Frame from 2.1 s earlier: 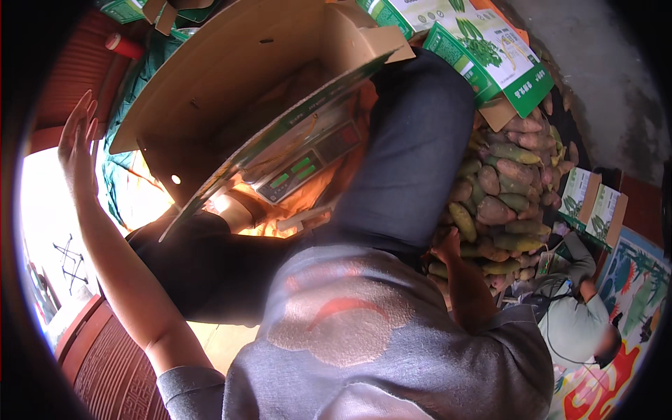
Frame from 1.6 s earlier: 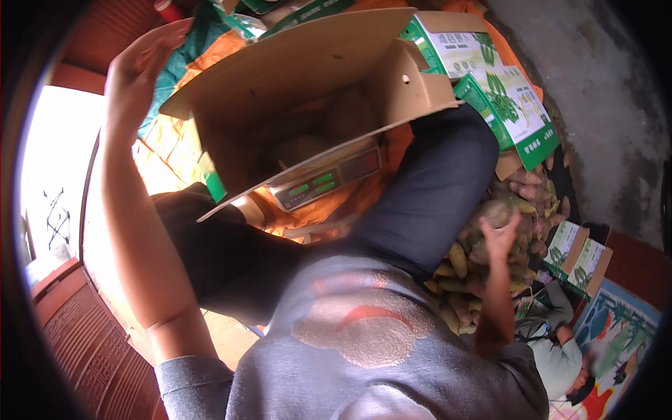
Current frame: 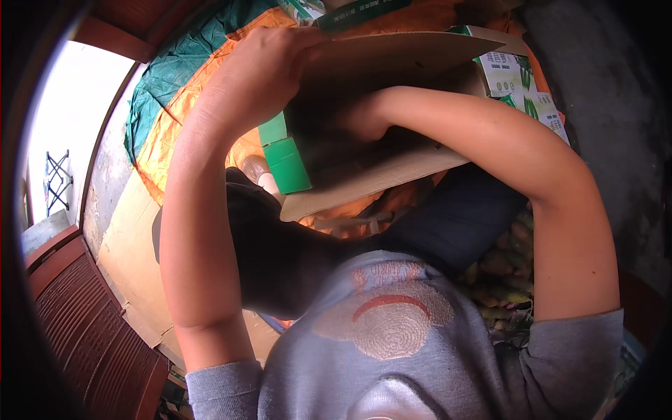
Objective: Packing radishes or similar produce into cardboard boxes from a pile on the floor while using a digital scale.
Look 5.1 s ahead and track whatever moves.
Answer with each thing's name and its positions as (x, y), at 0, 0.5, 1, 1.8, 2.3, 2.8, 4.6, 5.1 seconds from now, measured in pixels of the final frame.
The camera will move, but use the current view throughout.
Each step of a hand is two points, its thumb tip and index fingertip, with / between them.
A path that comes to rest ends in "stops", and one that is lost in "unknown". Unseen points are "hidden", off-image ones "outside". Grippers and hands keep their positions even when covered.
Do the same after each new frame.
long green radish: hidden hidden (463, 255) (469, 251) (593, 195) (384, 99) (335, 108) (335, 108)
large brown sweet potato: hidden hidden hidden hidden hidden hidden (479, 235) (497, 236)
left hand: (312, 49)/(321, 38) (269, 45)/(280, 30) (197, 28)/(203, 10) (207, 11)/outside (297, 12)/outside (301, 51)/(305, 42) unknown
right hand: (351, 128)/(326, 128) (553, 175)/(554, 157) (466, 254)/(476, 243) (471, 248)/(485, 241) (600, 209)/(612, 204) (399, 117)/(370, 78) (467, 238)/(484, 225) (473, 237)/(484, 224)

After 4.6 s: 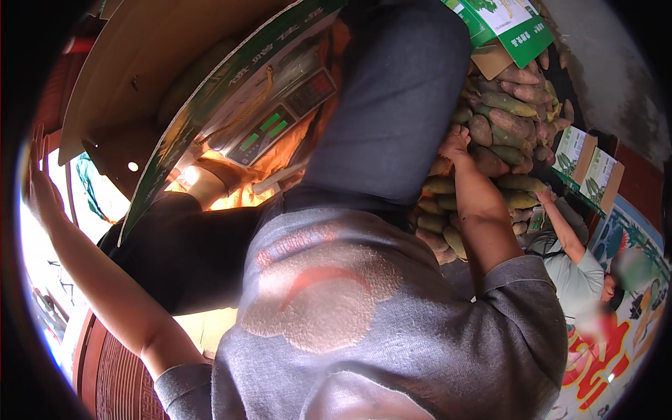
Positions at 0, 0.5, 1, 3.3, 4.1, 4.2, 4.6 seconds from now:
large brown sweet potato: (454, 139) (474, 134) outside hidden (272, 49) stops
slender pinkish sweet potato: hidden hidden hidden (428, 166) (435, 183) (455, 162) (528, 31)

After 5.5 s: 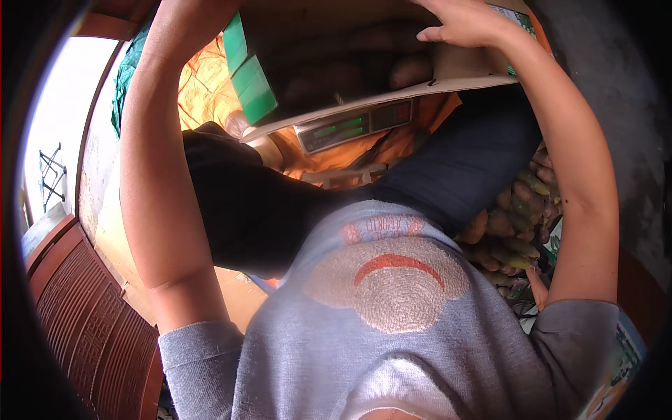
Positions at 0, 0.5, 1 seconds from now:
slender pinkish sweet potato: (477, 65) (396, 37) (396, 37)
right hand: (425, 33)/outside (593, 120)/(596, 110) (584, 132)/(591, 121)

